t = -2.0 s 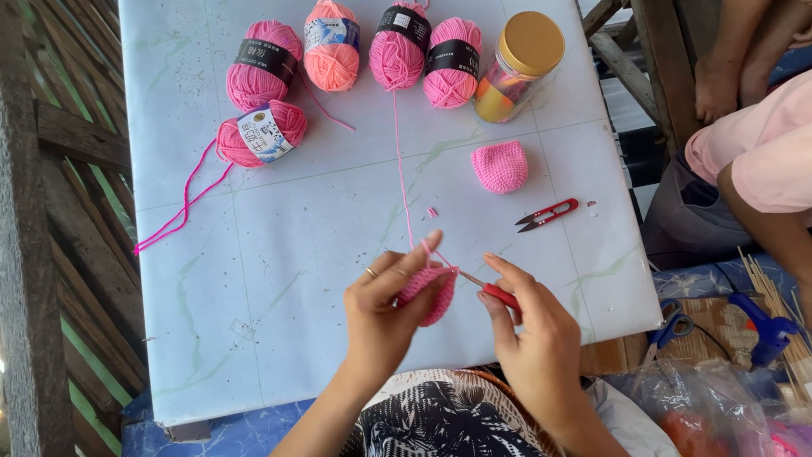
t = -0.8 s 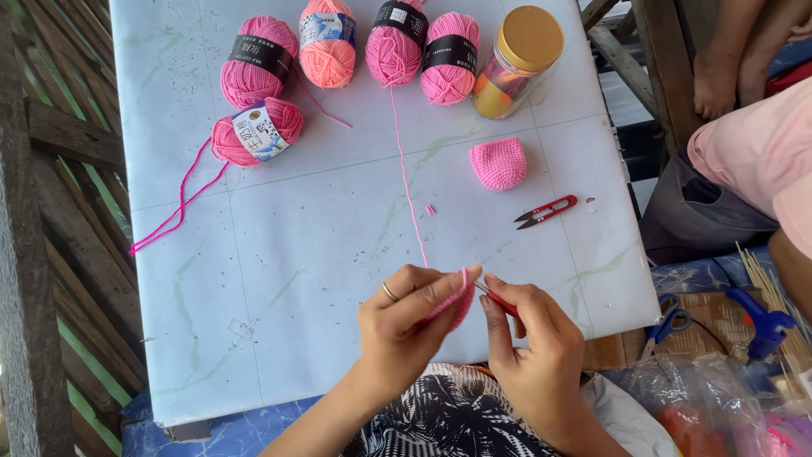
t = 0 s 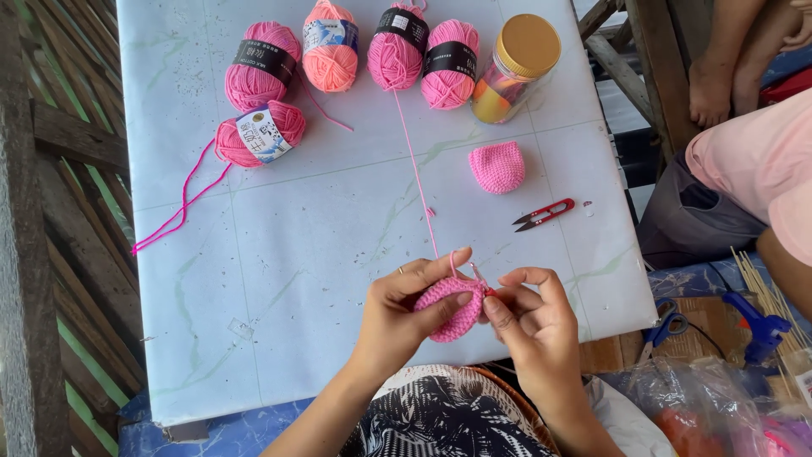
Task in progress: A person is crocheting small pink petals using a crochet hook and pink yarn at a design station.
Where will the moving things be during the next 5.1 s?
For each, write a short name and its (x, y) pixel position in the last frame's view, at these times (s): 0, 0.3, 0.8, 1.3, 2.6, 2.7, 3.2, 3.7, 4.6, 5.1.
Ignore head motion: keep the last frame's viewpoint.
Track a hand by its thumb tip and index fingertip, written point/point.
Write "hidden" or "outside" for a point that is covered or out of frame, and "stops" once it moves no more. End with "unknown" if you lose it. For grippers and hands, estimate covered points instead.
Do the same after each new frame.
pink crochet petal in progress: (450, 308) (439, 299) (457, 297) (444, 306) (430, 312) (443, 319) (447, 318) (446, 317) (464, 297) (452, 317)
red-handled crochet hook: (490, 292) (514, 311) (500, 306) (476, 296) (505, 311) (497, 316) (494, 312) (503, 313) stops
left hand: (464, 299)/(465, 256) (448, 286)/(450, 250) (465, 295)/(469, 279) (466, 300)/(474, 275) (439, 295)/(448, 267) (458, 311)/(459, 275) (454, 306)/(448, 260) (455, 301)/(454, 259) (461, 298)/(472, 275) (468, 309)/(476, 266)
right hand: (489, 303)/(504, 285) (500, 312)/(497, 296) (489, 305)/(490, 289) (474, 303)/(474, 305) (495, 315)/(492, 299) (491, 319)/(481, 302) (480, 317)/(476, 278) (512, 299)/(477, 290) (494, 308)/(478, 294) (498, 316)/(490, 284)

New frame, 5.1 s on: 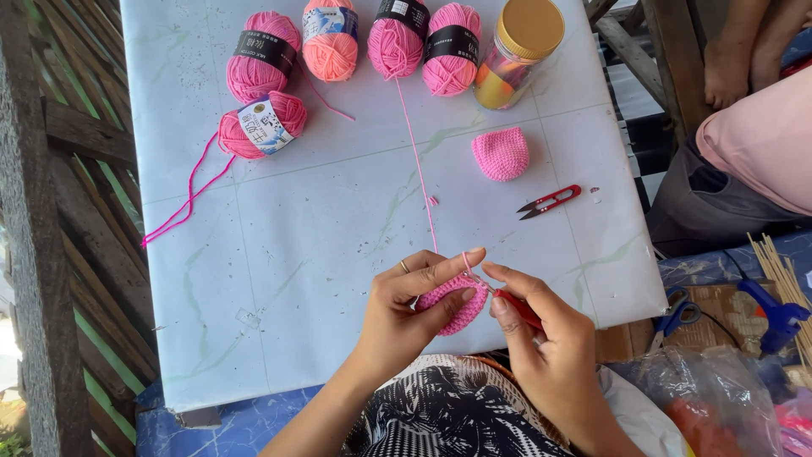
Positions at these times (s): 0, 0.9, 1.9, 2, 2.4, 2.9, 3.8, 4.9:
red-handled crochet hook: (507, 300) (503, 293) (506, 298) (507, 297) (500, 300) (497, 288) (490, 309) (505, 303)
left hand: (467, 295)/(474, 252) (450, 291)/(451, 240) (459, 292)/(450, 244) (459, 289)/(455, 246) (466, 286)/(457, 251) (461, 291)/(458, 250) (463, 293)/(468, 261) (466, 296)/(467, 248)
right hand: (498, 302)/(490, 270) (498, 298)/(499, 268) (509, 289)/(479, 278) (506, 286)/(478, 278) (488, 290)/(477, 275) (495, 295)/(503, 270) (488, 299)/(488, 297) (482, 306)/(482, 290)

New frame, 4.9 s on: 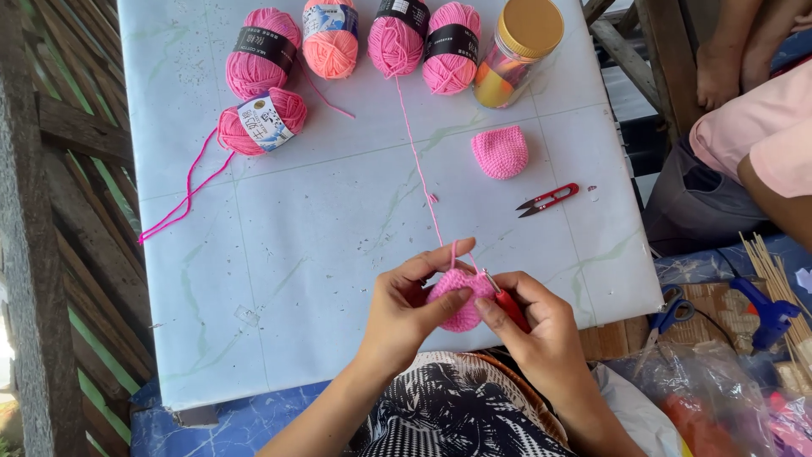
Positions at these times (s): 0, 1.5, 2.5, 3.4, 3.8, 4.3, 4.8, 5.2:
left hand: (466, 293)/(467, 246) (452, 283)/(467, 268) (467, 300)/(466, 259) (458, 290)/(453, 252) (462, 288)/(462, 262) (471, 290)/(459, 252) (451, 277)/(449, 236) (464, 287)/(456, 243)
right hand: (482, 304)/(481, 289) (490, 293)/(475, 282) (503, 299)/(483, 275) (509, 287)/(480, 269) (519, 283)/(476, 271) (487, 296)/(483, 287) (501, 283)/(494, 262) (499, 282)/(487, 268)

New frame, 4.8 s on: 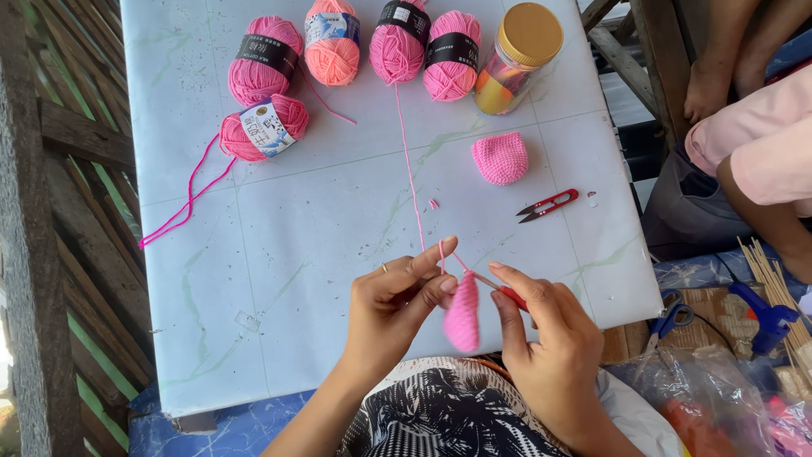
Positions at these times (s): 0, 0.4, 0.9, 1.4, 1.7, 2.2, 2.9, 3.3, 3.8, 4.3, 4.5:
pink crochet petal in progress: (462, 314) (467, 309) (459, 320) (450, 328) (434, 340) (461, 316) (449, 314) (456, 313) (454, 307) (459, 299) (433, 280)
red-handled crochet hook: (507, 294) (513, 300) (520, 311) (511, 305) (512, 315) (510, 310) (502, 299) (502, 307) (520, 297) (492, 310) (499, 287)
left hand: (452, 284)/(450, 243) (465, 294)/(458, 250) (462, 298)/(460, 235) (474, 312)/(471, 238) (465, 329)/(486, 260) (462, 304)/(465, 256) (463, 294)/(453, 232) (472, 298)/(470, 241) (468, 292)/(465, 246) (478, 294)/(474, 259) (459, 275)/(455, 246)
right hand: (502, 290)/(495, 269) (500, 289)/(488, 275) (513, 311)/(489, 289) (505, 304)/(497, 286) (508, 311)/(495, 296) (508, 304)/(481, 278) (492, 301)/(507, 282) (496, 303)/(475, 276) (533, 290)/(489, 284) (493, 293)/(491, 292) (503, 290)/(476, 270)

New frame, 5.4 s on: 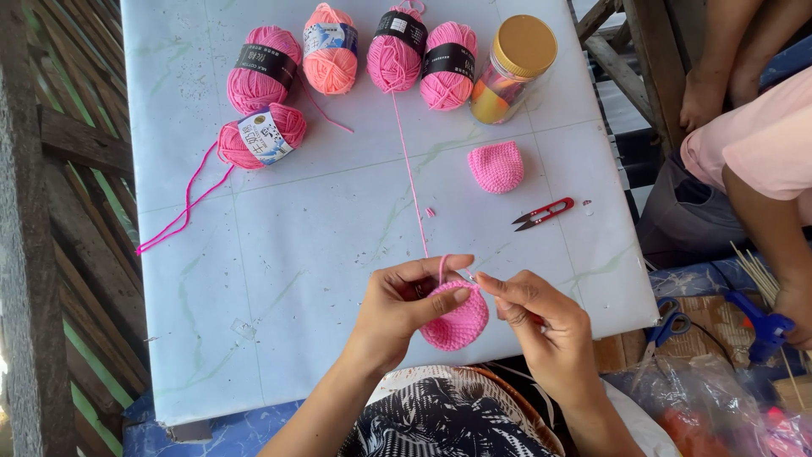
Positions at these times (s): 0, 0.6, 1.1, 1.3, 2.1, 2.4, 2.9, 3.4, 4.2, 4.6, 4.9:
pink crochet petal in progress: (454, 315) (454, 299) (456, 312) (445, 315) (451, 303) (443, 300) (447, 290) (425, 277) (428, 292) (430, 311) (429, 306)
red-handled crochet hook: (502, 300) (487, 315) (494, 307) (511, 311) (499, 299) (509, 301) (503, 297) (491, 282) (501, 309) (501, 304) (507, 312)
left hand: (466, 298)/(468, 261) (475, 294)/(470, 259) (473, 303)/(475, 266) (451, 290)/(456, 258) (465, 299)/(456, 243) (457, 294)/(454, 239) (468, 285)/(466, 250) (447, 273)/(432, 231) (441, 289)/(440, 251) (444, 301)/(454, 254) (440, 297)/(448, 260)
right hand: (498, 301)/(479, 277) (490, 297)/(499, 294) (498, 303)/(508, 280) (504, 312)/(499, 296) (489, 302)/(486, 285) (513, 297)/(482, 277) (507, 290)/(476, 278) (494, 285)/(471, 255) (492, 310)/(486, 303) (488, 306)/(487, 295) (497, 314)/(490, 309)

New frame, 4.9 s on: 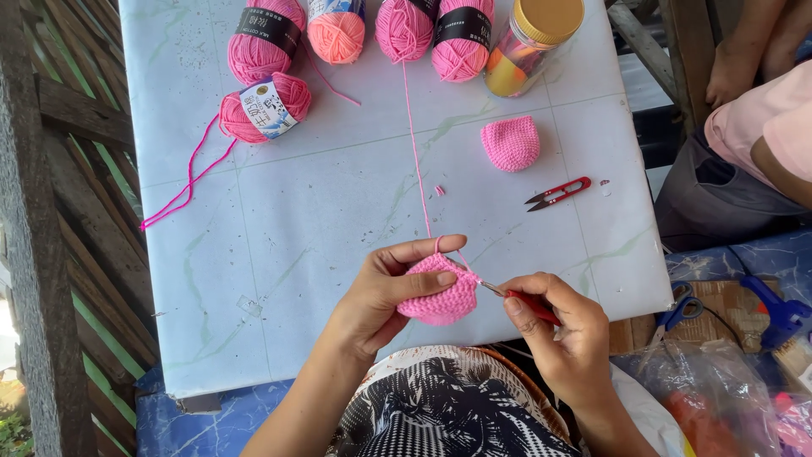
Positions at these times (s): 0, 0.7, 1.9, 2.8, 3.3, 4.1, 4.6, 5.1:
pink crochet petal in progress: (438, 291) (443, 281) (442, 279) (430, 268) (449, 294) (455, 295) (472, 279) (456, 290)
red-handled crochet hook: (520, 300) (504, 286) (517, 300) (505, 287) (515, 300) (512, 301) (504, 289) (509, 285)
left hand: (450, 283)/(458, 243) (465, 275)/(466, 250) (455, 271)/(452, 241) (455, 269)/(451, 236) (456, 279)/(462, 243) (468, 285)/(471, 258) (472, 281)/(479, 255) (466, 279)/(467, 236)
right hand: (510, 301)/(502, 296) (499, 287)/(495, 274) (512, 302)/(507, 303) (499, 294)/(496, 292) (507, 304)/(508, 296) (508, 303)/(505, 299) (496, 294)/(498, 294) (500, 290)/(501, 285)

